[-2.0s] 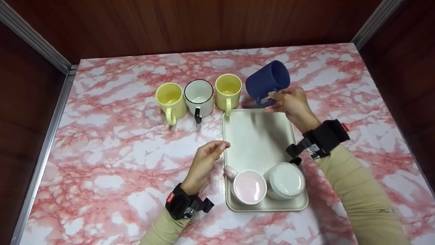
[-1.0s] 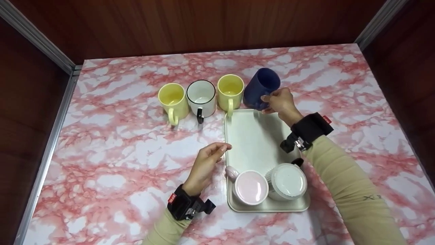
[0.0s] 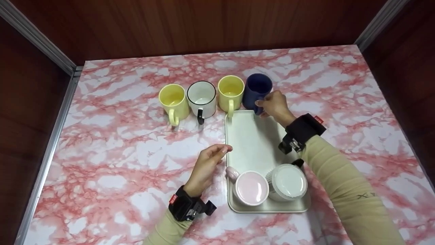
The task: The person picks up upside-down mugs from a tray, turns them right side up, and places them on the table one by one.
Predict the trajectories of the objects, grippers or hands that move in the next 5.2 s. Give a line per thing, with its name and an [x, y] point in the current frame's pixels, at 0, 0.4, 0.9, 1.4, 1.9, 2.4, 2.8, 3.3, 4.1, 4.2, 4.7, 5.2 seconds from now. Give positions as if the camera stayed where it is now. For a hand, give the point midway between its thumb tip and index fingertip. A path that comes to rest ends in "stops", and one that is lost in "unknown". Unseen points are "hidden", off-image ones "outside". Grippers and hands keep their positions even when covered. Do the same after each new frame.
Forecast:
right hand: [262, 103] [262, 103] [263, 106] [267, 106] [277, 108] [286, 115] [294, 126] [302, 147] [300, 164] [300, 166] stops

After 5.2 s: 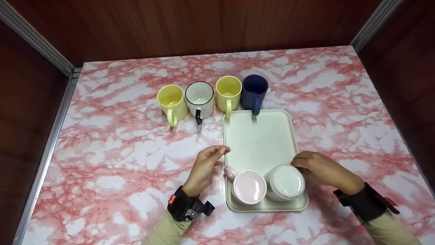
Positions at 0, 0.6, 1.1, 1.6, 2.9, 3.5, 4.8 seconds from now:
white ribbed mug with black rim and handle: [285, 183] [286, 183] [289, 181] [289, 171] [276, 142] [267, 134] [263, 129]
left hand: [231, 147] [230, 147] [231, 147] [231, 147] [239, 148] [250, 158] [257, 154]
right hand: [298, 167] [298, 168] [303, 167] [311, 162] [293, 153] [279, 156] [269, 152]

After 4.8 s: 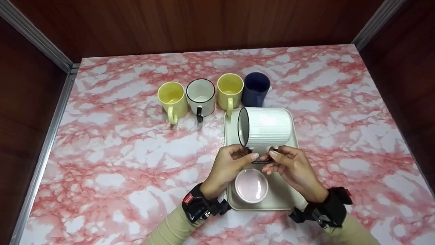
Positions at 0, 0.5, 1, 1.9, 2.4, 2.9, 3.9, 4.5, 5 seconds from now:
white ribbed mug with black rim and handle: [266, 127] [265, 124] [271, 118] [280, 112] [283, 110] [285, 102] [285, 96] [284, 96] [284, 91]
left hand: [259, 153] [262, 150] [270, 142] [281, 130] [286, 127] [289, 118] [291, 110] [291, 108] [291, 103]
right hand: [272, 151] [271, 149] [275, 143] [280, 137] [295, 138] [304, 139] [308, 140] stops

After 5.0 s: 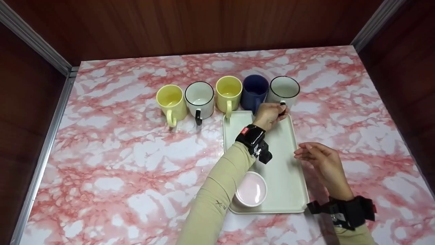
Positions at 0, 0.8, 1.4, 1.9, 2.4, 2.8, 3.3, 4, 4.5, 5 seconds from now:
left hand: [290, 105] [290, 99] [288, 97] [289, 102] [289, 105] [289, 104] [290, 109] [278, 117] [270, 124] [258, 132]

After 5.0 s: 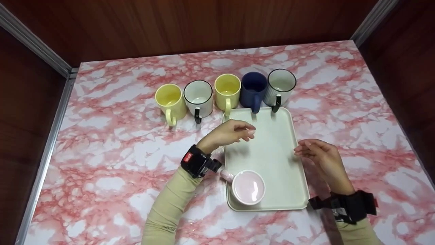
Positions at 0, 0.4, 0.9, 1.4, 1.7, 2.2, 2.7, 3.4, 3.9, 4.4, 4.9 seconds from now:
pink mug: [247, 188] [247, 188] [247, 188] [247, 188] [248, 188] [251, 189] [255, 188] [260, 184] [261, 179] [263, 166] [260, 151]
left hand: [257, 130] [246, 144] [236, 170] [233, 178] [233, 178] [235, 182] [239, 185] [245, 182] [245, 177] [244, 168] [243, 159]
right hand: [306, 140] [308, 141] [307, 140] [307, 141] [307, 141] [306, 141] [307, 142] [307, 143] [303, 147] [292, 153] [275, 166]

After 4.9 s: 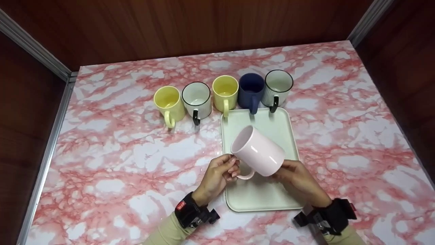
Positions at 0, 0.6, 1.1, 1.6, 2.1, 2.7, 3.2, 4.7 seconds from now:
pink mug: [258, 151] [255, 147] [257, 144] [260, 144] [263, 142] [290, 128] [312, 114] [306, 91]
left hand: [241, 160] [242, 160] [245, 161] [253, 163] [257, 161] [232, 145] [220, 144] [220, 148]
right hand: [274, 166] [263, 173] [264, 168] [267, 164] [272, 163] [299, 151] [320, 135] [311, 104]

